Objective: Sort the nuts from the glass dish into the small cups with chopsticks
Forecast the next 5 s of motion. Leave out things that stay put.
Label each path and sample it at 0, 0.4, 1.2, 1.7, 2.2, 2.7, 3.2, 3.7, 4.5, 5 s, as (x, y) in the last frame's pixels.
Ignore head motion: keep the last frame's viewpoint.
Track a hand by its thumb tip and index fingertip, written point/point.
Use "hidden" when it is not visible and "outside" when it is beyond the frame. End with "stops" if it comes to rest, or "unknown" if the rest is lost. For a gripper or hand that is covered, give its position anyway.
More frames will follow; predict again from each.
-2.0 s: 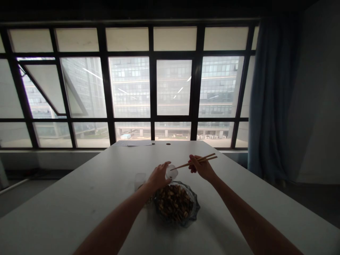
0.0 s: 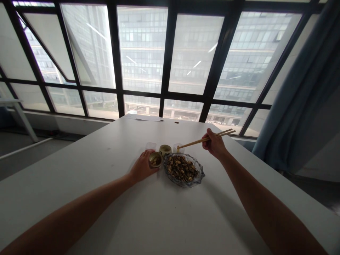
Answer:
wooden chopsticks: (206, 139) (205, 138) (200, 143) (196, 147) (196, 146) (196, 147) (203, 138) (203, 136) (195, 143) (191, 146)
left hand: (157, 168)/(156, 152) (157, 168)/(156, 152) (159, 168)/(156, 151) (159, 166)/(156, 151) (147, 152)/(150, 147) (147, 153)/(147, 150) (148, 155)/(146, 153) (150, 154)/(146, 149) (151, 153)/(145, 143) (149, 154)/(145, 144)
right hand: (207, 128)/(204, 138) (205, 126)/(202, 137) (193, 133)/(193, 145) (186, 143)/(189, 152) (186, 141)/(189, 151) (185, 143)/(189, 152) (202, 127)/(198, 138) (203, 124)/(197, 136) (189, 135)/(185, 144) (183, 140)/(185, 152)

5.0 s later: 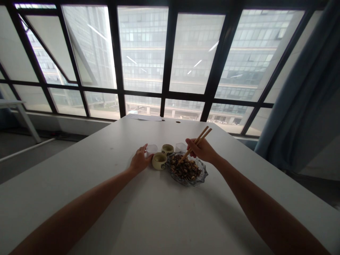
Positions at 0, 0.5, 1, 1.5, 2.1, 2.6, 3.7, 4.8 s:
wooden chopsticks: (194, 145) (201, 140) (206, 136) (193, 144) (201, 141) (198, 148) (202, 140) (209, 139)
left hand: (152, 153)/(148, 144) (151, 155)/(147, 143) (150, 150)/(143, 139) (153, 150)/(146, 138) (152, 153)/(146, 142) (150, 153)/(149, 145) (163, 168)/(160, 152) (162, 167)/(161, 153)
right hand: (186, 139)/(188, 151) (197, 128)/(196, 141) (204, 125)/(198, 137) (190, 137)/(184, 142) (194, 133)/(192, 144) (185, 147)/(192, 154) (194, 133)/(195, 143) (201, 131)/(202, 142)

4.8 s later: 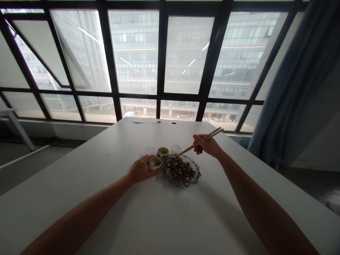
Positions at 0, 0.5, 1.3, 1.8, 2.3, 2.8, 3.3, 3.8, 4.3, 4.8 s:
wooden chopsticks: (200, 142) (209, 140) (204, 140) (206, 144) (210, 167) (209, 168) (209, 168) (204, 160) (201, 160) (204, 162)
left hand: (158, 171)/(156, 157) (158, 171)/(156, 157) (157, 173)/(155, 157) (156, 173)/(155, 157) (158, 172)/(156, 156) (146, 156)/(149, 153) (140, 154)/(142, 152) (139, 155)/(140, 152) (146, 160)/(150, 149) (152, 158)/(150, 151)
right hand: (192, 135)/(194, 145) (200, 131)/(201, 141) (196, 132)/(197, 143) (196, 137)/(198, 148) (205, 156)/(201, 164) (206, 158)/(202, 165) (205, 157)/(200, 166) (201, 150)/(198, 160) (200, 150)/(197, 160) (201, 153)/(197, 161)

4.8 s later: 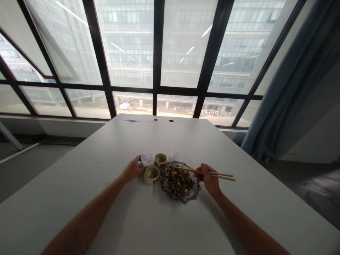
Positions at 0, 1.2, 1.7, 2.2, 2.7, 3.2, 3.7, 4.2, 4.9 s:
wooden chopsticks: (205, 174) (202, 172) (202, 172) (201, 171) (190, 166) (176, 157) (199, 162) (202, 164) (199, 166)
left hand: (148, 167)/(146, 157) (148, 165)/(145, 153) (148, 164)/(146, 153) (148, 164)/(146, 153) (148, 165)/(146, 154) (148, 166)/(147, 154) (148, 165)/(143, 152) (142, 161)/(140, 153) (153, 179)/(147, 163)
right hand: (202, 165)/(197, 171) (202, 163)/(197, 169) (202, 163)/(197, 169) (202, 163)/(197, 169) (187, 157)/(183, 164) (170, 150)/(170, 158) (191, 155)/(193, 164) (196, 156)/(195, 166) (197, 156)/(194, 165)

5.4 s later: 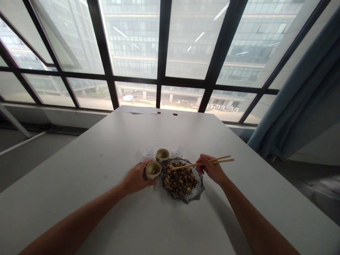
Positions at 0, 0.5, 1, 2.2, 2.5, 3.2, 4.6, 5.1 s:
wooden chopsticks: (202, 164) (202, 164) (197, 166) (216, 160) (213, 162) (214, 158) (211, 158) (197, 163)
left hand: (155, 182)/(153, 161) (155, 181)/(153, 161) (154, 181)/(153, 161) (154, 175)/(152, 158) (154, 175)/(152, 158) (153, 174)/(154, 161) (163, 161)/(166, 148) (164, 161)/(167, 148)
right hand: (201, 155)/(197, 163) (200, 155)/(197, 164) (194, 156)/(189, 165) (204, 152)/(206, 164) (201, 154)/(203, 165) (212, 148)/(207, 159) (213, 148)/(205, 156) (192, 156)/(188, 161)

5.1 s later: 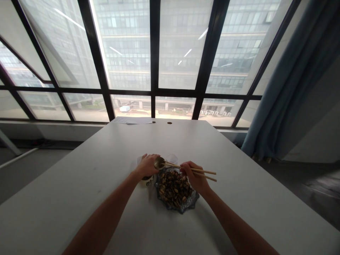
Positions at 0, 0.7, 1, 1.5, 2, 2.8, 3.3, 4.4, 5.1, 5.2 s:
wooden chopsticks: (189, 170) (204, 165) (203, 165) (203, 165) (204, 165) (202, 165) (202, 166) (203, 164) (183, 160) (172, 156)
left hand: (159, 171)/(162, 157) (143, 158)/(140, 150) (133, 164)/(131, 157) (138, 168)/(137, 158) (138, 170)/(139, 160) (145, 185)/(140, 167) (148, 188)/(143, 168) (139, 168)/(141, 166) (139, 168)/(138, 158) (139, 168)/(137, 158)
right hand: (184, 163)/(181, 168) (197, 155)/(195, 166) (196, 156)/(194, 166) (195, 157)/(194, 167) (198, 156)/(195, 167) (200, 154)/(198, 165) (198, 157)/(195, 166) (204, 154)/(198, 162) (180, 150)/(174, 158) (165, 150)/(163, 158)

